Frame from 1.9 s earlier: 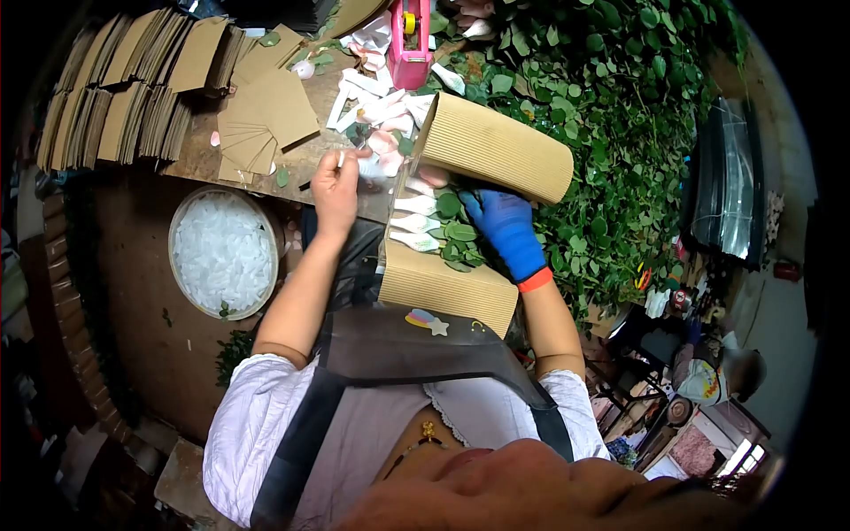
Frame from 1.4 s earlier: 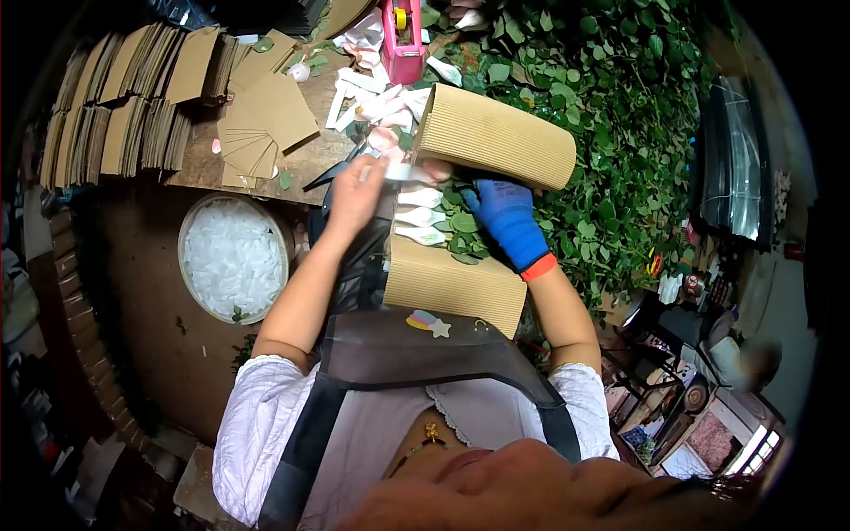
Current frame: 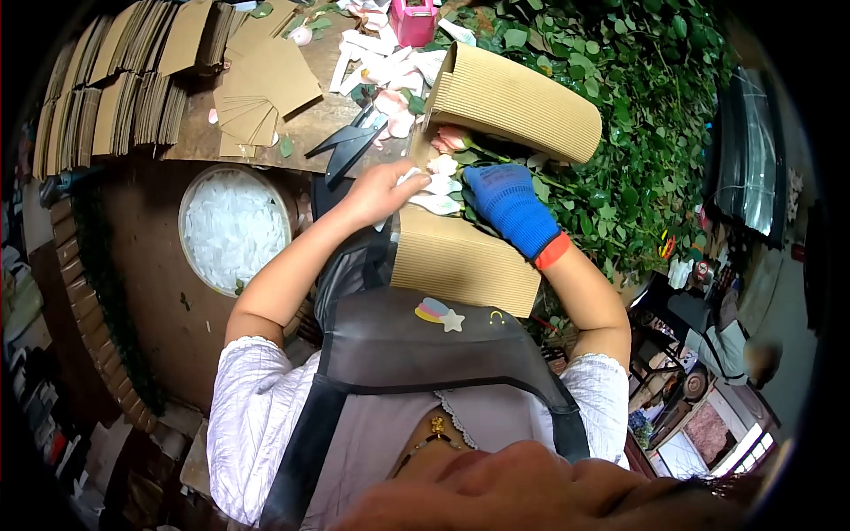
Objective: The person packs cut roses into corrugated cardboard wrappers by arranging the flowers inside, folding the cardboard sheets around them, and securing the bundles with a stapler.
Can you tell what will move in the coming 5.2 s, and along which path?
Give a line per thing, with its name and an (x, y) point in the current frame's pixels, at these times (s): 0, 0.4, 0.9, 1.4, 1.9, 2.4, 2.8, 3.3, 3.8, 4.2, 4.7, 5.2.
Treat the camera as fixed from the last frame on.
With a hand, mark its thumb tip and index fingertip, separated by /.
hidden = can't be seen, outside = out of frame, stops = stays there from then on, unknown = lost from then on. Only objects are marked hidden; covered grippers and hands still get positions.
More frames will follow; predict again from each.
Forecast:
corrugated cardboard sheet: (515, 102) (515, 102) (515, 102) (515, 102) (515, 102) (515, 102) (515, 102) (515, 102) (515, 102) (515, 104) (478, 232) (473, 211)
handful of white net sleeves: (410, 177) (388, 178) (396, 186) (225, 252) hidden hidden hidden hidden hidden hidden hidden hidden
left hand: (427, 184)/(415, 186) (400, 178)/(385, 181) (418, 193)/(406, 194) (267, 240)/(255, 221) (435, 213)/(423, 140) (443, 194)/(437, 150) (447, 180)/(434, 159) (445, 177)/(428, 133) (447, 159)/(441, 137) (445, 158)/(437, 134) (426, 144)/(428, 123) (462, 207)/(493, 165)
right hand: (471, 189)/(475, 188) (466, 209)/(483, 200) (456, 211)/(469, 200) (459, 209)/(466, 205) (462, 199)/(471, 190) (466, 177)/(472, 167) (475, 173)/(483, 161) (464, 166)/(471, 159) (464, 161)/(464, 140) (603, 137)/(605, 114) (525, 209)/(522, 172) (485, 232)/(483, 201)

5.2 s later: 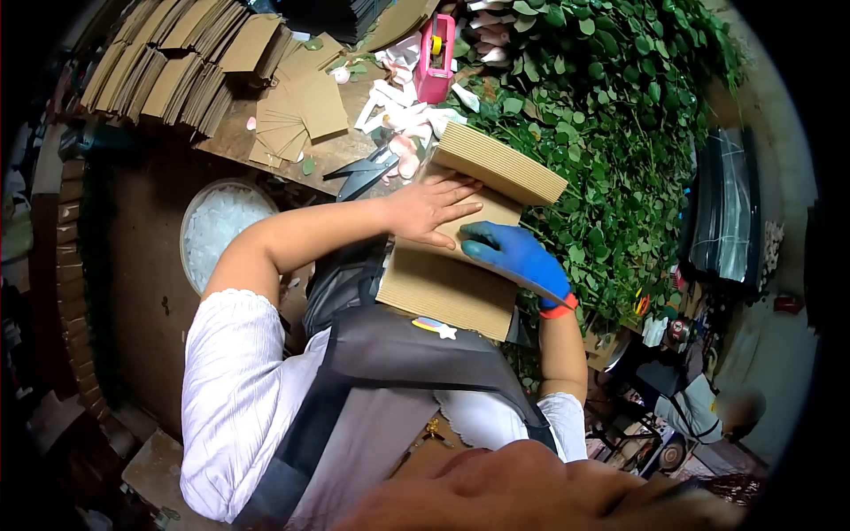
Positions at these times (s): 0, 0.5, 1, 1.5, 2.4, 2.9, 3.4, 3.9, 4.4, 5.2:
corrugated cardboard sheet: (458, 242) (487, 221) (431, 252) (455, 254) (452, 253) (452, 253) (463, 238) (453, 236) stops
small cardboard square: (317, 105) (317, 105) (329, 116) (419, 183) (490, 225) stops
small cardboard square: hidden hidden (280, 104) (280, 104) (308, 133) (445, 210) (446, 204) (443, 213) stops
large bunch of sleeved roses: hidden hidden hidden hidden hidden hidden (677, 6) outside outside (601, 86)
left hand: (450, 239)/(480, 205) (448, 228)/(481, 211) (454, 236)/(482, 207) (450, 250)/(476, 212) (305, 123)/(276, 117) (435, 217)/(443, 211) (432, 227)/(437, 214) (428, 217)/(439, 207) (422, 216)/(437, 209) (434, 226)/(445, 210)
right hand: (467, 254)/(468, 232) (367, 215)/(362, 167) (342, 120)/(363, 93) (450, 188)/(441, 171) (461, 217)/(471, 234) (463, 219)/(473, 224) (445, 280)/(447, 247) unknown

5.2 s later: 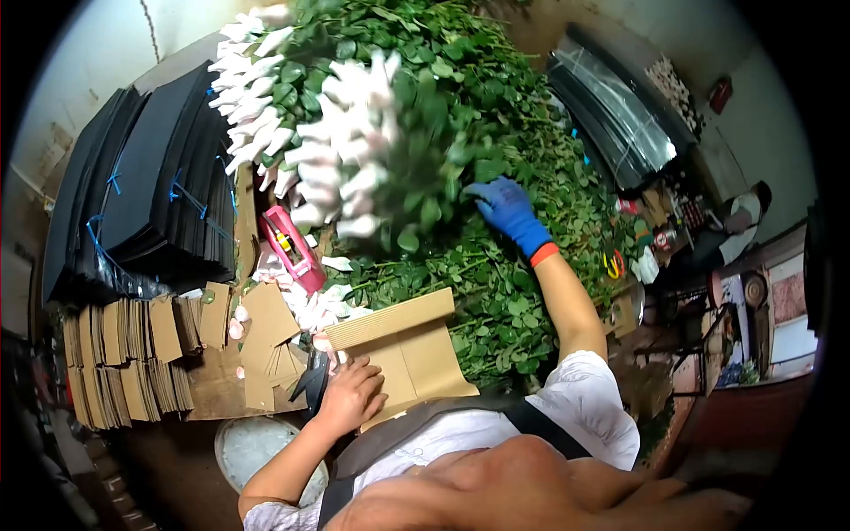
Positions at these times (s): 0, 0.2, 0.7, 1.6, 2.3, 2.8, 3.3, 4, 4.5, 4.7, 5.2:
large bunch of sleeved roses: (418, 159) (412, 234) (403, 227) (396, 206) (411, 220) (414, 237) stops
long-stemmed pink rose: hidden hidden hidden hidden hidden hidden hidden (428, 236) (435, 359) (436, 384) (436, 376)
left hand: (382, 396)/(380, 379) (383, 392)/(381, 379) (384, 392)/(385, 378) (382, 391)/(383, 378) (382, 392)/(383, 381) (383, 391)/(383, 379) (383, 391)/(382, 381) (381, 390)/(381, 378) (392, 404)/(379, 356) (394, 407)/(387, 372) (392, 408)/(386, 391)
right hand: (482, 205)/(473, 193) (476, 228)/(474, 217) (434, 200)/(413, 176) (465, 175)/(439, 149) (458, 217)/(448, 204) (463, 266)/(448, 242) (470, 206)/(465, 192) (502, 247)/(480, 219) (526, 342)/(503, 331) (502, 363)/(486, 352) (505, 339)/(501, 322)

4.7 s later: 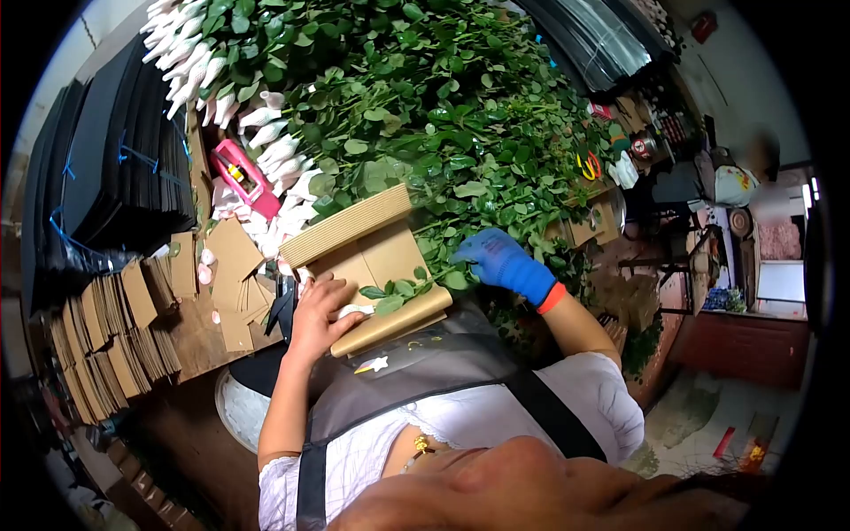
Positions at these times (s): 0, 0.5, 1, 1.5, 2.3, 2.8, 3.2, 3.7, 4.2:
large bunch of sleeved roses: (361, 143) (361, 143) (361, 143) (368, 137) (345, 130) stops
long-stemmed pink rose: hidden hidden hidden hidden (334, 149) (509, 47) (400, 284) (401, 281) (393, 279)
left hand: (363, 320)/(350, 284) (362, 322)/(352, 304) (364, 325)/(359, 307) (363, 325)/(359, 308) (361, 320)/(361, 305) (362, 323)/(358, 307) (360, 323)/(327, 267) (363, 325)/(352, 290) (360, 320)/(352, 292)
right hand: (474, 264)/(454, 253) (471, 235)/(464, 216) (433, 191)/(423, 161) (412, 133)/(403, 99) (390, 117)/(367, 102) (504, 73)/(494, 58) (438, 229)/(417, 223) (437, 155)/(432, 145) (447, 109)/(429, 91)

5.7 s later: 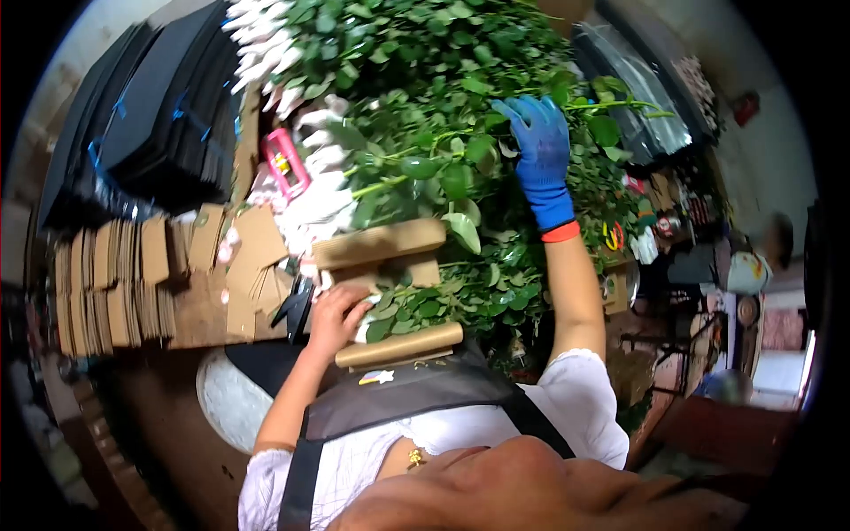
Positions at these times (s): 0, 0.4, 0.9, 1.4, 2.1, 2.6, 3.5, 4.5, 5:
handful of white net sleeves: hidden hidden hidden (353, 275) (286, 304) (282, 307) (335, 315) (337, 349) (232, 387)
long-stemmed pink rose: (405, 311) (405, 311) (405, 311) (405, 311) (405, 311) (405, 311) (382, 307) (370, 306) (370, 306)
pair of pink roses: (418, 166) (421, 285) (410, 276) (384, 272) (385, 268) (386, 268) (374, 276) (380, 272) (380, 272)
left hand: (368, 306)/(366, 295) (364, 303)/(351, 273) (362, 303)/(354, 275) (361, 302)/(343, 275) (286, 300)/(289, 311) (285, 295)/(286, 304) (348, 310)/(340, 320) (347, 322)/(349, 333) (275, 350)/(260, 343)
right hand: (516, 129)/(505, 97) (521, 246)/(495, 223) (512, 258)/(495, 243) (388, 273)/(399, 262) (391, 276)/(402, 263) (389, 283)/(400, 265) (381, 318)/(385, 305) (390, 330)/(395, 316) (392, 323)/(400, 318)

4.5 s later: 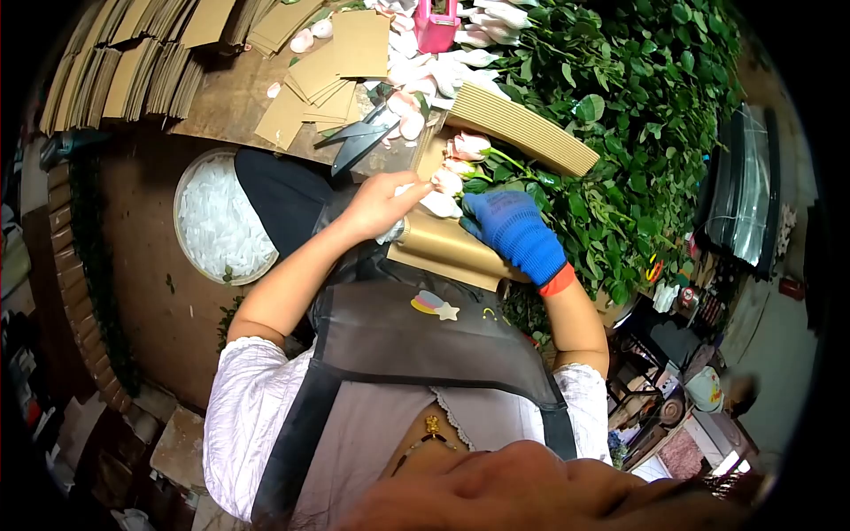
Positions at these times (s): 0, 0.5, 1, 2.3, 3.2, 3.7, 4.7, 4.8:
handful of white net sleeves: (397, 212) (236, 205) hidden hidden hidden hidden hidden hidden
pair of pink roses: (489, 159) (489, 159) (489, 159) (479, 160) (477, 158) (475, 159) (467, 155) (468, 155)
left hand: (429, 189)/(419, 201) (316, 178)/(300, 161) (442, 219)/(432, 144) (446, 202)/(446, 159) (453, 188)/(447, 171) (455, 189)/(442, 145) (460, 169)/(452, 148) (460, 167)/(450, 145)
right hand: (463, 223)/(476, 211) (471, 217)/(479, 215) (459, 203)/(474, 195) (465, 191)/(472, 178) (474, 173)/(485, 165) (474, 175)/(480, 162) (480, 160)/(486, 151) (480, 163)/(486, 145)

